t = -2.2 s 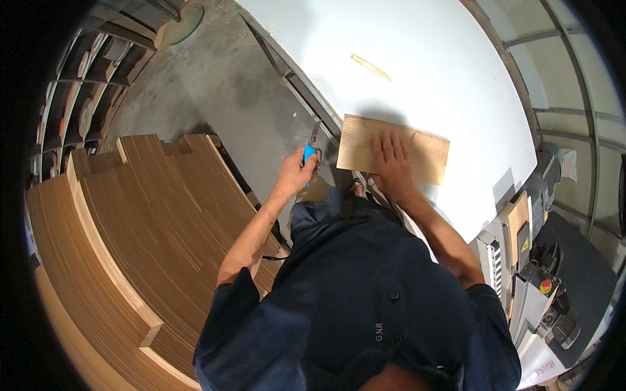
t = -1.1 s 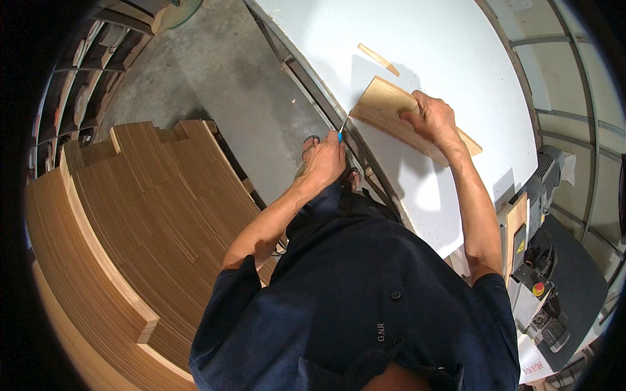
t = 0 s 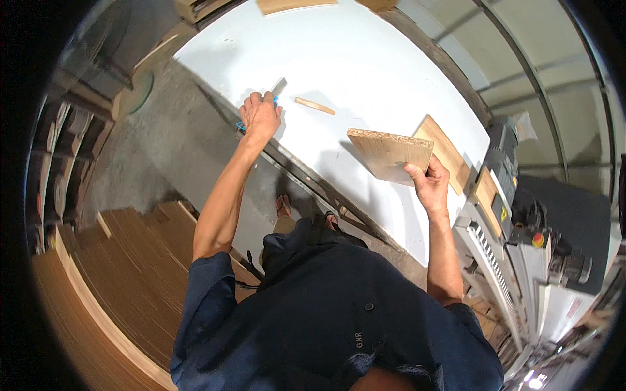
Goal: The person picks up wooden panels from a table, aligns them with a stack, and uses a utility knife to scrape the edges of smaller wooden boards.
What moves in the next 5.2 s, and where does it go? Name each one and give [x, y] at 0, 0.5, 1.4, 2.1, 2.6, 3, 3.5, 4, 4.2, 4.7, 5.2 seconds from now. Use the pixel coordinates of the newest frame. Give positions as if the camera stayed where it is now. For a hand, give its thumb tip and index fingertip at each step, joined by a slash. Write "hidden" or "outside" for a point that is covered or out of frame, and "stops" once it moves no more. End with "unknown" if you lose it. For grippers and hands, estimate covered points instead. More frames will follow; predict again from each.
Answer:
blue utility knife: [269, 101] [258, 93] stops
light wooden panel: [391, 156] [415, 182] [416, 188] [419, 186] [414, 202] stops
light wooden panel: [445, 152] [445, 152] [445, 152] [445, 152] [442, 161] [412, 180] [407, 183] stops
light wooden panel: [486, 197] [486, 197] [486, 197] [486, 197] [486, 197] [486, 197] [462, 192] [430, 183] [435, 180] [475, 168] [464, 166]
left hand: [285, 107]/[275, 99] [385, 154]/[392, 141] [400, 130]/[400, 137] [370, 165]/[374, 152] [412, 150]/[412, 133] [362, 181]/[371, 161] [402, 180]/[403, 171] [381, 159]/[383, 158] [382, 140]/[382, 142] [412, 104]/[412, 103] [399, 117]/[401, 110]
right hand: [405, 166]/[408, 156] [397, 203]/[402, 186] [474, 224]/[465, 219] [442, 212]/[447, 209] [445, 196]/[451, 195] [457, 201]/[453, 200] [430, 196]/[426, 195] [441, 204]/[434, 205] [451, 206]/[445, 206] [487, 209]/[481, 204] [469, 213]/[468, 199]

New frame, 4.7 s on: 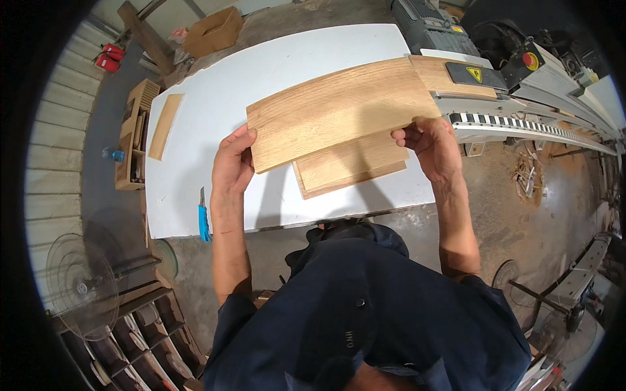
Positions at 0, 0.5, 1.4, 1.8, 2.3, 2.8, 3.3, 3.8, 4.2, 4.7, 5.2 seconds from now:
blue utility knife: [203, 217] [203, 217] [209, 234] [225, 266] [200, 272] [246, 265] [268, 260] [271, 260] [271, 260] [260, 260] [240, 256]
light wooden panel: [340, 112] [335, 120] [256, 181] [220, 239] [200, 245] [217, 230] [224, 227] [227, 227] [228, 227] [227, 227] [219, 228]
small thin wooden strip: [238, 187] [238, 187] [238, 187] [238, 187] [275, 240] hidden hidden hidden hidden hidden hidden
left hand: [252, 132]/[260, 121] [261, 147]/[266, 131] [219, 237]/[213, 237] [232, 250]/[234, 251] [204, 256]/[203, 257] [239, 258]/[246, 255] [279, 250]/[266, 248] [281, 248]/[266, 245] [281, 248]/[266, 246] [268, 248]/[256, 245] [247, 246]/[235, 242]
right hand: [419, 114]/[407, 117] [404, 140]/[395, 124] [311, 178]/[308, 175] [266, 236]/[269, 239] [273, 231]/[261, 226] [236, 219]/[222, 203] stops

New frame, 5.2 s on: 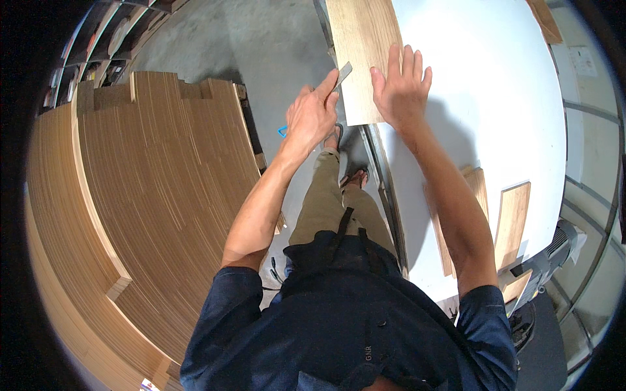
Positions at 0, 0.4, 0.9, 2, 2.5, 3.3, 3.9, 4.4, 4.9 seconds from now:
blue utility knife: [321, 96] [321, 95] [320, 88] outside [310, 92] [301, 102] outside [367, 2] [367, 2]
light wooden panel: [367, 57] [364, 38] [363, 26] [360, 8] outside outside [462, 36] [541, 304] [534, 334]
light wooden panel: hidden hidden hidden hidden hidden hidden [516, 292] [516, 292] [518, 250]
left hand: [334, 96]/[333, 73] [334, 99]/[333, 76] [333, 93]/[331, 70] [317, 6]/outside [323, 101]/[347, 88] [332, 129]/[357, 124] outside [432, 81]/[443, 64] [504, 217]/[512, 191]
right hand: [374, 71]/[397, 47] [373, 77]/[397, 49] [372, 78]/[396, 48] [376, 79]/[399, 50] [378, 79]/[399, 51] [380, 77]/[400, 52] [345, 84]/[392, 48] [434, 246]/[472, 211] [509, 260]/[508, 256]

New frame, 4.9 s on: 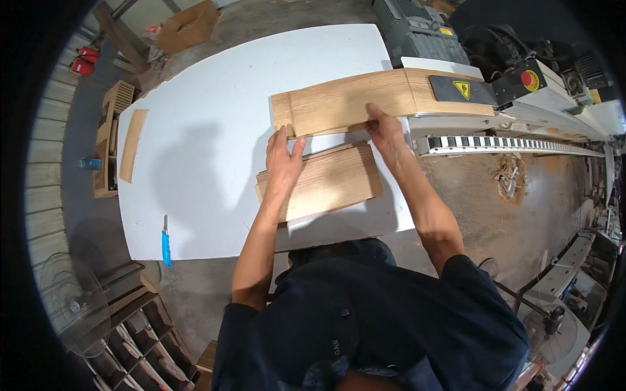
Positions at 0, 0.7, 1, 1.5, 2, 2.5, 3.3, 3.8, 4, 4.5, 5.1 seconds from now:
light wooden panel: [350, 103] [330, 179] [330, 179] hidden hidden hidden hidden hidden hidden hidden hidden
stack of light wooden panels: [282, 113] [329, 109] [328, 107] [324, 175] [321, 177] [317, 176] [301, 181] stops
left hand: [301, 141]/[282, 130] [278, 135]/[262, 128] [286, 115]/[280, 116] [278, 193]/[271, 187] [295, 183]/[264, 166] [272, 178]/[258, 184] [243, 187]/[244, 184] stops
right hand: [371, 106]/[370, 106] [389, 128]/[395, 122] [380, 115]/[379, 118] [389, 178]/[387, 171] [350, 157]/[368, 129] [365, 160]/[372, 159] [369, 177]/[370, 172] [371, 164]/[370, 169] [368, 161]/[371, 166] [363, 154]/[369, 156] [366, 154]/[366, 158]

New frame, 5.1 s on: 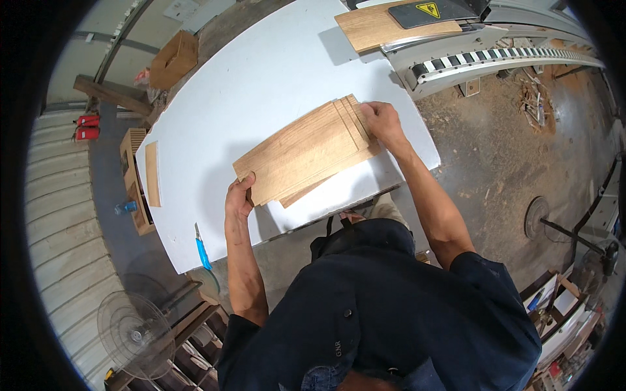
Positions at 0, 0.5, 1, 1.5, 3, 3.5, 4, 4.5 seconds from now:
left hand: [254, 173]/[256, 171] [273, 172]/[271, 175] [278, 184]/[258, 171] [283, 194]/[248, 175] [271, 179]/[248, 164] [270, 174]/[247, 160] [266, 171]/[244, 157] [266, 171]/[243, 157]
right hand: [355, 107]/[361, 112] [340, 129]/[361, 131] [361, 148]/[366, 110] [361, 158]/[371, 110] [362, 143]/[370, 103] [359, 141]/[365, 101] [358, 138]/[365, 97] [358, 139]/[362, 96]

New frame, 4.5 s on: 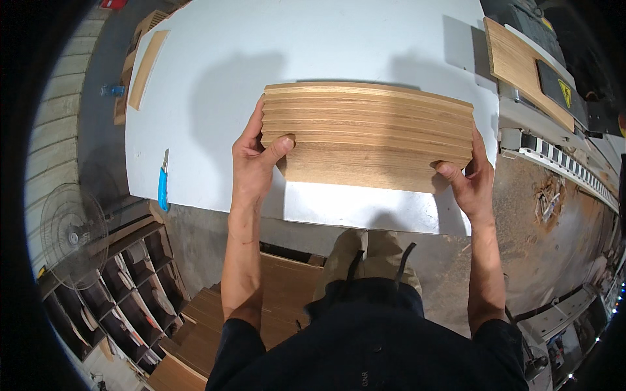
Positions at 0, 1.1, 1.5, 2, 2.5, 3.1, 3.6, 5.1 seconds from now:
stack of light wooden panels: [367, 134] [362, 176] [361, 175] [367, 162] [368, 161] [357, 184] [239, 286] outside
left hand: [294, 139]/[268, 100] [302, 199]/[265, 151] [305, 201]/[265, 150] [303, 194]/[266, 142] [301, 195]/[270, 140] [291, 218]/[255, 163] [226, 335]/[171, 323] outside
right hand: [437, 170]/[464, 120] [434, 207]/[464, 168] [437, 203]/[462, 169] [440, 197]/[455, 176] [440, 196]/[461, 172] [450, 191]/[468, 142] [350, 204]/[312, 119] outside

